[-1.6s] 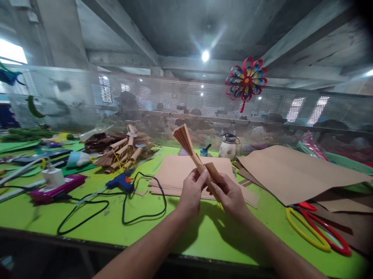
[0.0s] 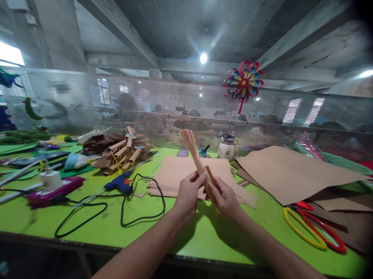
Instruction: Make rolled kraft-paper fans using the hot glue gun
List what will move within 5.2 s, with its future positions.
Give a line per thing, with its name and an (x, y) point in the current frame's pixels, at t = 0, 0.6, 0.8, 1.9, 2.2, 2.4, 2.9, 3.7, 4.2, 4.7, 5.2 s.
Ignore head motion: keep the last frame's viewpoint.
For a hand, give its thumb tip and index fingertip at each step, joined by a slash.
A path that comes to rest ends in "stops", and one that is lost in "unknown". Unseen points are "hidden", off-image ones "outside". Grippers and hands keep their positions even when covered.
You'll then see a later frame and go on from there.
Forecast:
rolled kraft-paper fan with yellow string: (202, 170) (203, 167) (204, 166) (202, 168) (202, 166) (203, 164) (205, 163) (188, 149) (186, 164) (190, 164) (188, 169)
left hand: (209, 173)/(210, 174) (211, 174)/(215, 173) (211, 173)/(214, 173) (210, 174)/(210, 179) (209, 173)/(210, 175) (208, 173)/(212, 175) (211, 174)/(214, 176) (187, 153)/(191, 152) (187, 165)/(188, 165) (189, 169)/(192, 170) (190, 172)/(190, 174)
right hand: (209, 185)/(204, 183) (210, 182)/(205, 183) (210, 183)/(205, 183) (206, 186)/(204, 189) (206, 187)/(204, 188) (207, 188)/(206, 193) (207, 187)/(207, 191) (192, 211)/(189, 219) unknown

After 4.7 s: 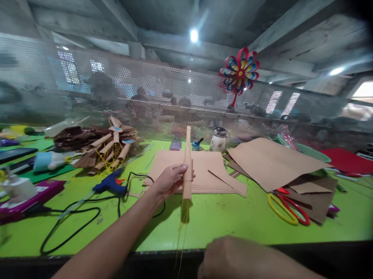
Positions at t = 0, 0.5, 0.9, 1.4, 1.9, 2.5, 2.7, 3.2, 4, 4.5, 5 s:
rolled kraft-paper fan with yellow string: (188, 162) (186, 167) (187, 169) (192, 172) (182, 158) (176, 155) (195, 168) (207, 176) (180, 161) (185, 164) (187, 164)
blue hot glue gun: (111, 183) (111, 183) (111, 183) (111, 183) (111, 183) (104, 187) (113, 176) (173, 149) (221, 155) (222, 164) (221, 165)
left hand: (188, 168)/(190, 168) (188, 170)/(188, 172) (190, 170)/(190, 174) (195, 175)/(195, 177) (182, 166)/(191, 163) (176, 164)/(185, 162) (192, 183)/(202, 185) (203, 196)/(211, 196) (182, 163)/(184, 164) (188, 166)/(190, 168) (189, 168)/(193, 168)
right hand: (206, 277)/outside (207, 147)/(207, 150) (218, 145)/(219, 146) (222, 163)/(224, 169) (130, 169)/(130, 168) (105, 195)/(106, 184) (105, 184)/(111, 169) (170, 152)/(170, 153) (217, 159)/(214, 162) (219, 170)/(218, 177) (218, 170)/(219, 179)

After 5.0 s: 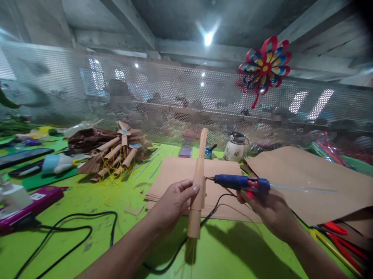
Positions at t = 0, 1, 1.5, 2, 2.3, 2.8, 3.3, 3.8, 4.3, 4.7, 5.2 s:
blue hot glue gun: (246, 185) (246, 188) (245, 186) (245, 188) (245, 189) (243, 191) (245, 189) (245, 190) (244, 199) (246, 191) (248, 191)
left hand: (201, 187)/(206, 186) (201, 186)/(207, 183) (202, 186)/(207, 185) (202, 186)/(207, 186) (201, 186)/(207, 184) (201, 187)/(207, 186) (202, 188)/(203, 190) (201, 187)/(204, 188) (199, 185)/(203, 189) (201, 187)/(200, 193) (202, 187)/(201, 192)
right hand: (242, 195)/(242, 205) (245, 197)/(243, 205) (243, 195)/(241, 201) (244, 196)/(239, 191) (245, 198)/(243, 201) (243, 198)/(242, 199) (244, 196)/(239, 191) (244, 197)/(240, 194) (244, 205)/(242, 206) (245, 199)/(243, 201) (247, 200)/(246, 203)

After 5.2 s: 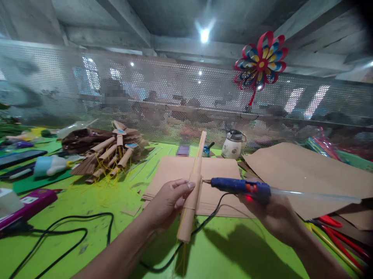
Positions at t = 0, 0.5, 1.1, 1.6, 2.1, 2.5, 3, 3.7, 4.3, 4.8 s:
rolled kraft-paper fan with yellow string: (195, 184) (195, 185) (192, 183) (193, 184) (193, 185) (193, 185) (192, 185) (190, 180) (186, 180) (185, 174)
blue hot glue gun: (245, 188) (240, 193) (243, 207) (243, 208) (242, 199) (240, 209) (240, 202) (242, 170) (200, 153) (197, 162)
left hand: (198, 186)/(197, 191) (198, 185)/(198, 193) (194, 184)/(190, 193) (195, 184)/(195, 190) (197, 185)/(193, 192) (196, 185)/(195, 191) (195, 185)/(191, 193) (194, 183)/(194, 185) (192, 182)/(191, 182) (190, 180)/(193, 175)
right hand: (243, 197)/(243, 201) (240, 200)/(239, 202) (243, 216)/(238, 207) (244, 217)/(239, 209) (241, 206)/(238, 206) (241, 216)/(236, 211) (239, 209)/(235, 208) (238, 177)/(236, 186) (199, 162)/(202, 158) (202, 161)/(202, 164)

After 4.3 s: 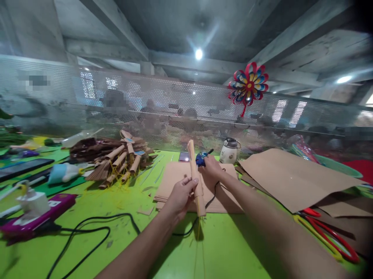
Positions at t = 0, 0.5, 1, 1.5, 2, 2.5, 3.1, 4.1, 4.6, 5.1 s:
rolled kraft-paper fan with yellow string: (196, 179) (196, 174) (201, 175) (241, 219) (242, 241) (241, 237) (239, 236) (240, 243) stops
blue hot glue gun: (202, 159) (198, 167) stops
left hand: (202, 180)/(200, 181) (201, 178)/(202, 175) (210, 184)/(209, 181) (244, 229)/(237, 234) (239, 244)/(237, 250) (249, 242)/(235, 240) (247, 242)/(234, 240) (229, 245)/(234, 247) (230, 248)/(234, 247) (232, 251)/(235, 250)
right hand: (202, 166)/(204, 163) (206, 164)/(206, 167) (210, 203)/(214, 196) (276, 223)/(272, 222) (253, 241)/(247, 242) (247, 236)/(242, 235) (245, 235)/(244, 238) (248, 244)/(246, 250) (249, 247)/(245, 250) (248, 250)/(244, 252)

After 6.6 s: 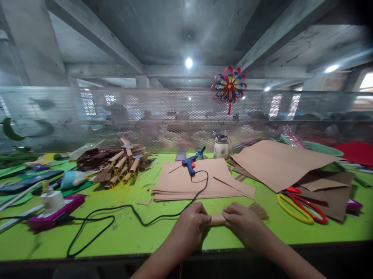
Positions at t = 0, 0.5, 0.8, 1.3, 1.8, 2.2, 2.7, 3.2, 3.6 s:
rolled kraft-paper fan with yellow string: (219, 220) (218, 219) (218, 220) (216, 221) (217, 220) (217, 220) (216, 221) (217, 219) (219, 209)
left hand: (207, 222)/(210, 230) (207, 221)/(210, 229) (208, 222)/(211, 229) (206, 225)/(211, 229) (206, 225)/(208, 227) (213, 221)/(210, 217) (215, 224)/(213, 217) (210, 225)/(213, 220) (208, 217)/(213, 211)
right hand: (226, 221)/(223, 223) (226, 222)/(223, 225) (227, 222)/(222, 214) (219, 224)/(220, 224) (220, 222)/(222, 225) (220, 223)/(221, 225) (221, 223)/(222, 227) (222, 222)/(221, 227) (224, 212)/(219, 212)

